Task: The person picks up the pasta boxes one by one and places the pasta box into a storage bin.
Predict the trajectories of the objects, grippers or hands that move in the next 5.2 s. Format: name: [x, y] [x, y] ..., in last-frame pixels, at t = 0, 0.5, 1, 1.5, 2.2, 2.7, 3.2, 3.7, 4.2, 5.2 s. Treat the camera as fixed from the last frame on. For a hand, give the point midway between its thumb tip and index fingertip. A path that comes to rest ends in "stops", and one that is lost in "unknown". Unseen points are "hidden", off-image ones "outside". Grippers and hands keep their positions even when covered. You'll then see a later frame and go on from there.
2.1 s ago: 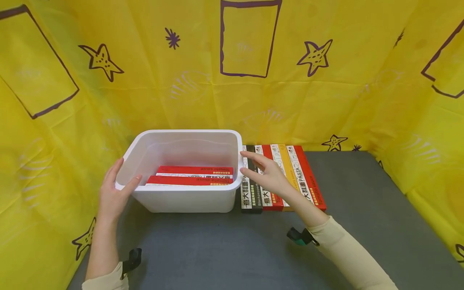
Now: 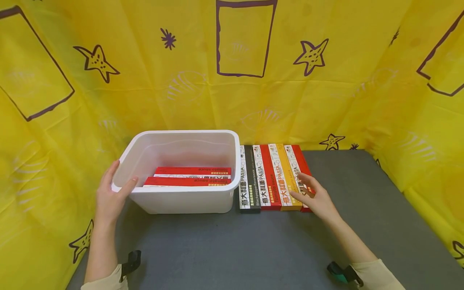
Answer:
red pasta box: [302, 173] [302, 173] [303, 176] [302, 175] [301, 175] [301, 174] [302, 174] [306, 173] [309, 171] [319, 166]
right hand: [293, 184] [307, 188] [312, 192] [311, 198] [306, 199] [304, 199] [306, 199] [314, 196] [319, 188] [339, 175]

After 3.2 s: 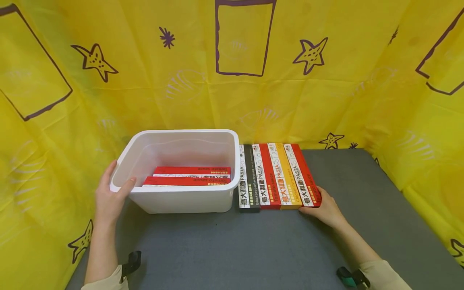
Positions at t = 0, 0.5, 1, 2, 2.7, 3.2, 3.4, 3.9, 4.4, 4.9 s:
red pasta box: [302, 173] [306, 172] [308, 170] [319, 166] [300, 155] [269, 150] [254, 156] [237, 156] [227, 156] [221, 160]
left hand: [117, 169] [118, 169] [117, 169] [116, 169] [116, 169] [117, 169] [118, 170] [119, 170] [120, 169] [127, 164]
right hand: [306, 198] [314, 195] [319, 187] [338, 174] [333, 164] [307, 157] [292, 158] [269, 156] [253, 154] [244, 154]

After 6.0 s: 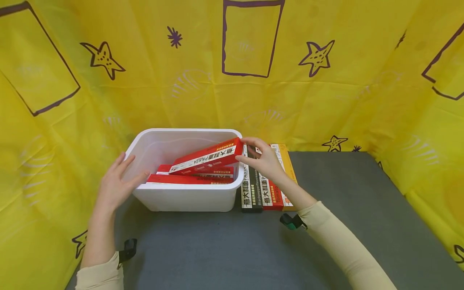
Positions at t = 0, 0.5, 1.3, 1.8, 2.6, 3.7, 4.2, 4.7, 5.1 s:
red pasta box: [208, 158] [196, 168] stops
yellow pasta box: [286, 168] [286, 168] [286, 168] [286, 168] [287, 175] [289, 174] [292, 172] [296, 171] [300, 170]
right hand: [238, 149] [247, 155] [276, 176] [291, 187] [288, 197] [289, 196] [294, 192] [299, 188] [305, 185]

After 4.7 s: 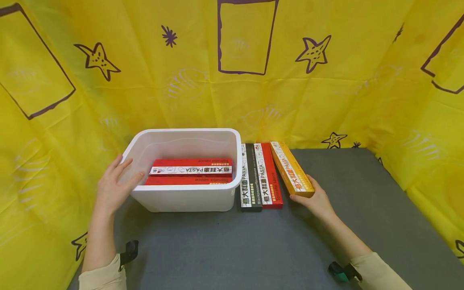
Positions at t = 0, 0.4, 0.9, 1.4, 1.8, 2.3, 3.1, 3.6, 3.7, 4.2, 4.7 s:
yellow pasta box: [292, 169] [296, 168] [298, 164] [287, 155] [271, 154] [244, 167] [228, 167] [219, 169] [217, 169] [202, 169] [185, 178]
right hand: [298, 186] [304, 183] [311, 181] [309, 176] [301, 172] [284, 168] [266, 158] [254, 157] [252, 157] [238, 159] [227, 163]

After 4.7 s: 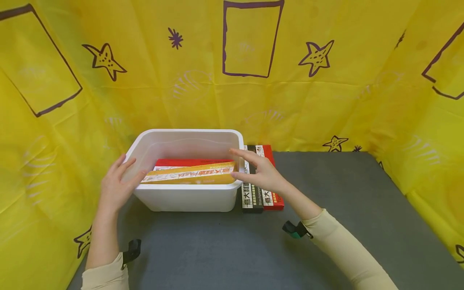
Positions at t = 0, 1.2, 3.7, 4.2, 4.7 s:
red pasta box: [273, 196] [273, 196] [271, 174] stops
right hand: [230, 164] [260, 172] [268, 192] stops

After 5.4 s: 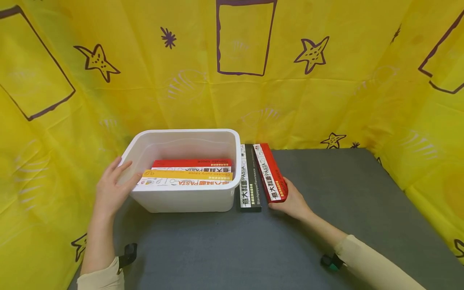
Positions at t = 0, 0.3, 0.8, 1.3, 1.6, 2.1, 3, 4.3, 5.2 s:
red pasta box: [270, 172] [274, 170] [278, 169] [282, 166] [285, 163] [284, 151] [251, 145] [224, 157] [203, 155]
right hand: [273, 191] [279, 186] [287, 181] [294, 175] [300, 170] [307, 158] [285, 146] [243, 152] [239, 148]

